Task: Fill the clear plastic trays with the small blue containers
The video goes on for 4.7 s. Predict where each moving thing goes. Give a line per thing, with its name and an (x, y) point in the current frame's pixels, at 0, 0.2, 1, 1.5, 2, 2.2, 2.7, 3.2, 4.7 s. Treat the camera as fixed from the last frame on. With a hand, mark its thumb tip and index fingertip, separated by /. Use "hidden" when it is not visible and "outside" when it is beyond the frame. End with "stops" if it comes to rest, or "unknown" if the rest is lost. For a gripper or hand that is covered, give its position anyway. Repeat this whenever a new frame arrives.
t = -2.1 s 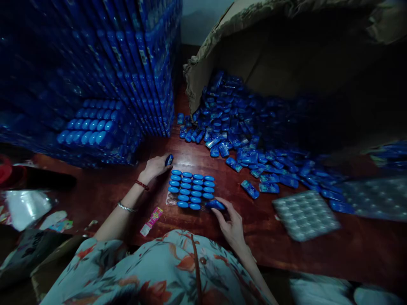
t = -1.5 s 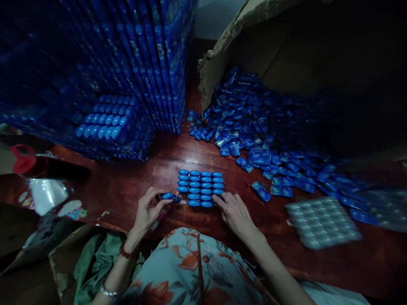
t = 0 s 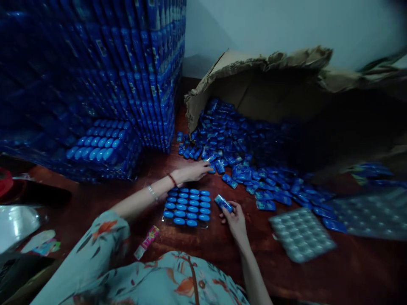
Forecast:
clear plastic tray filled with blue containers: (187, 207) (187, 207) (187, 207) (187, 207) (187, 206) (187, 203) (188, 208) (125, 178) (89, 125)
small blue container: (211, 168) (214, 163) (148, 215) (164, 224) (166, 220) (166, 214) hidden hidden hidden
small blue container: (223, 204) (223, 211) (209, 229) (206, 229) (202, 229) (199, 221) hidden hidden hidden
left hand: (204, 173)/(210, 174) (211, 170)/(217, 172) (142, 212)/(140, 207) (157, 232)/(165, 223) (156, 230)/(170, 220) (159, 221)/(171, 219) (165, 215)/(166, 197) (99, 207)/(80, 193) (189, 136)/(191, 135)
right hand: (223, 207)/(228, 204) (225, 214)/(230, 210) (213, 226)/(214, 217) (215, 237)/(211, 229) (213, 235)/(199, 226) (212, 229)/(197, 223) (214, 215)/(218, 198) (151, 150)/(148, 135) (283, 236)/(282, 226)

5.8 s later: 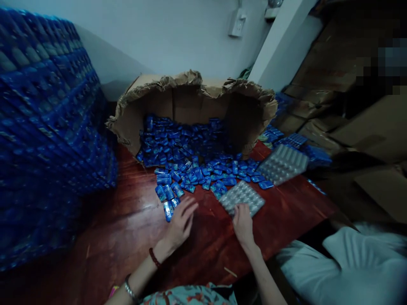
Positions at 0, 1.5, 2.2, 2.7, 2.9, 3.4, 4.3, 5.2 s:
clear plastic tray: (242, 200) (142, 260) (138, 270) (133, 274) stops
small blue container: hidden hidden hidden (150, 230) (150, 230) (146, 219) (130, 251) hidden
small blue container: hidden hidden hidden (164, 220) (164, 219) (170, 227) (145, 248) hidden
left hand: (190, 216)/(198, 204) (159, 232)/(154, 214) (141, 247)/(133, 230) (149, 246)/(143, 229) (149, 229)/(156, 219) (150, 221)/(154, 216) (135, 250)/(136, 239) (142, 241)/(147, 240)

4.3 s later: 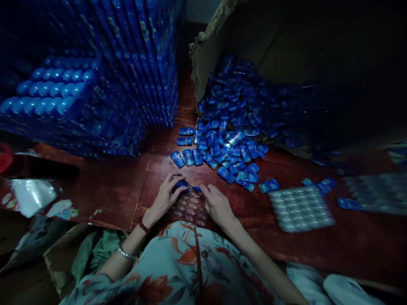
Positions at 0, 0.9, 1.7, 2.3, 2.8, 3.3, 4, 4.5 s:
clear plastic tray: (189, 206) (189, 206) (189, 206) (189, 206) (192, 195) (193, 182) (198, 180) (198, 180)
small blue container: (181, 184) hidden (188, 164) stops
small blue container: (197, 189) hidden (200, 165) stops
small blue container: (177, 159) (177, 159) (177, 160) (182, 189) (189, 181) (187, 167) (188, 165) (191, 163)
small blue container: (188, 158) (188, 158) (186, 157) (198, 196) (199, 184) (199, 166) (203, 165) (203, 164)
left hand: (183, 185)/(186, 177) (188, 181)/(191, 182) (182, 164)/(176, 155) (178, 192)/(183, 188) (183, 186)/(191, 182) (180, 170)/(191, 169) (185, 163)/(189, 162) (185, 165)/(193, 163)
right hand: (205, 195)/(199, 187) (200, 187)/(194, 184) (185, 166)/(182, 152) (208, 204)/(202, 198) (205, 190)/(197, 186) (207, 166)/(200, 166) (210, 165)/(205, 161) (208, 166)/(204, 164)

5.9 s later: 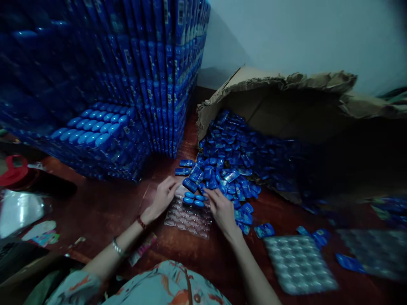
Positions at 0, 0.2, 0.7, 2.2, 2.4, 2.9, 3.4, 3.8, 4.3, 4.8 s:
small blue container: (189, 185) (188, 181) (168, 190) (183, 207) stops
small blue container: hidden (195, 179) (223, 197) (193, 210) stops
small blue container: hidden hidden hidden (182, 165) (175, 173) (169, 217) (176, 214) (179, 217) (182, 213) (180, 210)
small blue container: hidden hidden hidden (197, 183) (213, 194) (191, 219) (189, 221) (190, 218) stops
left hand: (182, 185)/(183, 187) (190, 183)/(188, 174) (169, 191)/(169, 189) (185, 172)/(187, 165) (176, 178)/(176, 171) (169, 220)/(173, 214) (171, 217)/(180, 216) (174, 220)/(183, 217) (178, 216)/(186, 214) (181, 215)/(187, 217)
right hand: (207, 194)/(201, 187) (200, 178)/(192, 176) (220, 196)/(220, 190) (200, 190)/(197, 180) (212, 194)/(210, 188) (199, 225)/(189, 218) (194, 224)/(186, 215) (197, 222)/(191, 214) (195, 222)/(190, 216) (192, 222)/(188, 215)

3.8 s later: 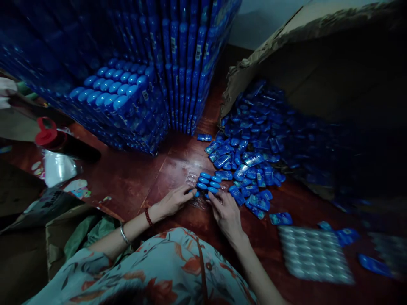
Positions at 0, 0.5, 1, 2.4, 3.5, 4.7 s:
clear plastic tray: (205, 191) (206, 190) (205, 188) (206, 188) (206, 188) (188, 189)
small blue container: (196, 193) (199, 191) (198, 188) (178, 190) stops
small blue container: (209, 197) (208, 195) (207, 195) (189, 192) stops
small blue container: hidden hidden hidden (224, 155) (193, 192) hidden
small blue container: hidden hidden hidden (234, 175) (212, 197) (188, 198)
left hand: (190, 195)/(198, 193) (194, 192)/(202, 191) (198, 192)/(202, 194) (220, 163)/(229, 154) (193, 194)/(192, 189) (180, 199)/(187, 200)
right hand: (212, 200)/(207, 192) (210, 200)/(206, 193) (207, 199)/(204, 192) (236, 181)/(236, 174) (221, 202)/(212, 200) (247, 186)/(249, 176)

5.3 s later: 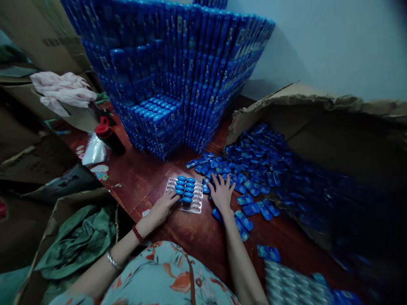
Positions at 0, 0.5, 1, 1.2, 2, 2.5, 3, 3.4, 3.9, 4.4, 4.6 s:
small blue container: (191, 164) (191, 164) (191, 164) (187, 160) (162, 201) (169, 212) (174, 207) stops
small blue container: hidden (204, 182) (204, 186) (209, 190) (182, 208) stops
small blue container: hidden hidden hidden hidden hidden hidden hidden (190, 161) (194, 161) (168, 170) (162, 175)
small blue container: hidden hidden hidden hidden (210, 189) (210, 189) (210, 189) (213, 191) (213, 197) (200, 192) (198, 190)
left hand: (175, 201)/(184, 202) (173, 199)/(179, 195) (177, 166)/(177, 164) (187, 165)/(187, 154) (160, 199)/(161, 195) (162, 220)/(169, 218) (168, 208)/(174, 209) (169, 190)/(174, 188) (196, 169)/(200, 162) (166, 167)/(169, 168) (162, 175)/(162, 171)
right hand: (210, 183)/(213, 174) (212, 181)/(211, 183) (205, 187)/(208, 186) (208, 193)/(210, 191) (185, 212)/(179, 210) (185, 211)/(178, 211) (180, 211)/(175, 206) (214, 192)/(219, 187) (208, 198)/(216, 191) (205, 188)/(210, 186) (202, 187)/(203, 186)

